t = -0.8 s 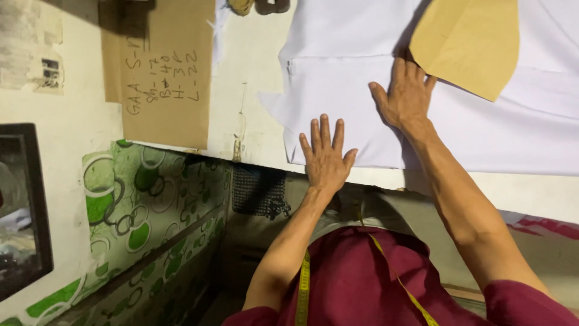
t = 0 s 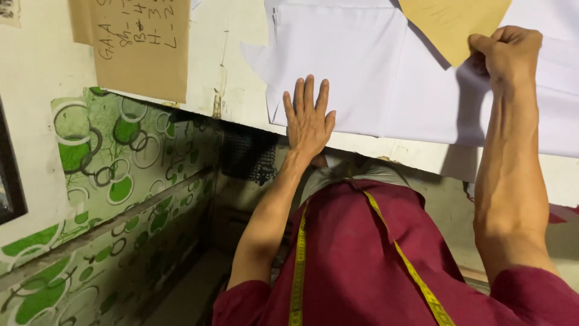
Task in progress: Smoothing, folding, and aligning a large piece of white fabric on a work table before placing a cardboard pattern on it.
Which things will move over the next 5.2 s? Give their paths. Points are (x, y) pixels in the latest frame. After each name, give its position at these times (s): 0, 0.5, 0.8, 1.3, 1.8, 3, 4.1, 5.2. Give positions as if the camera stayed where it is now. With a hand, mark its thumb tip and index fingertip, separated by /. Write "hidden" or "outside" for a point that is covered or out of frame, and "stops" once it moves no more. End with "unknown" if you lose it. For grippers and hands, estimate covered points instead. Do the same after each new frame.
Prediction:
tan cardboard pattern piece: (454, 16) (350, 55) (340, 65) (338, 76) (337, 81) (337, 72) (341, 75) (335, 80)
left hand: (334, 111)/(326, 82) (326, 113)/(316, 110) (282, 101)/(285, 84) (298, 105)/(298, 100) (294, 112)/(277, 112) (291, 104)/(274, 115) (340, 92)/(310, 68) (354, 98)/(332, 61)
right hand: (470, 38)/(491, 51) (385, 94)/(399, 91) (383, 104)/(395, 104) (377, 121)/(388, 106) (378, 131)/(389, 114) (381, 129)/(392, 105) (380, 131)/(388, 106) (379, 122)/(380, 98)

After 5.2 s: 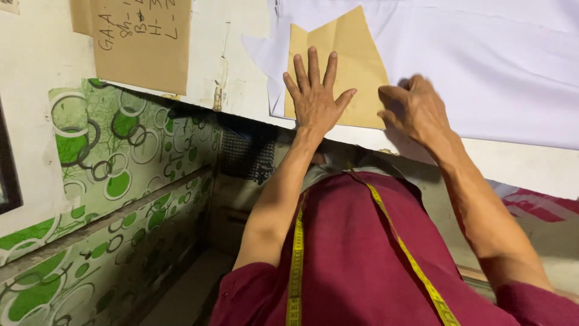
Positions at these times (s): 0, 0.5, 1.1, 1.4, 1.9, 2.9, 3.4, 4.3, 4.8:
dark round metal weight: hidden hidden hidden hidden hidden hidden outside (328, 20) (334, 56)
left hand: (356, 91)/(333, 53) (358, 92)/(334, 53) (359, 91)/(335, 53) (357, 85)/(333, 50) (355, 90)/(333, 55) (351, 85)/(328, 54) (351, 86)/(328, 47) (352, 86)/(322, 51) (351, 91)/(314, 52)
right hand: (381, 114)/(382, 90) (361, 93)/(352, 23) (373, 125)/(362, 60) (367, 130)/(360, 64) (295, 57)/(282, 29) (293, 46)/(287, 33) outside (337, 42)/(327, 0) (344, 78)/(328, 36)

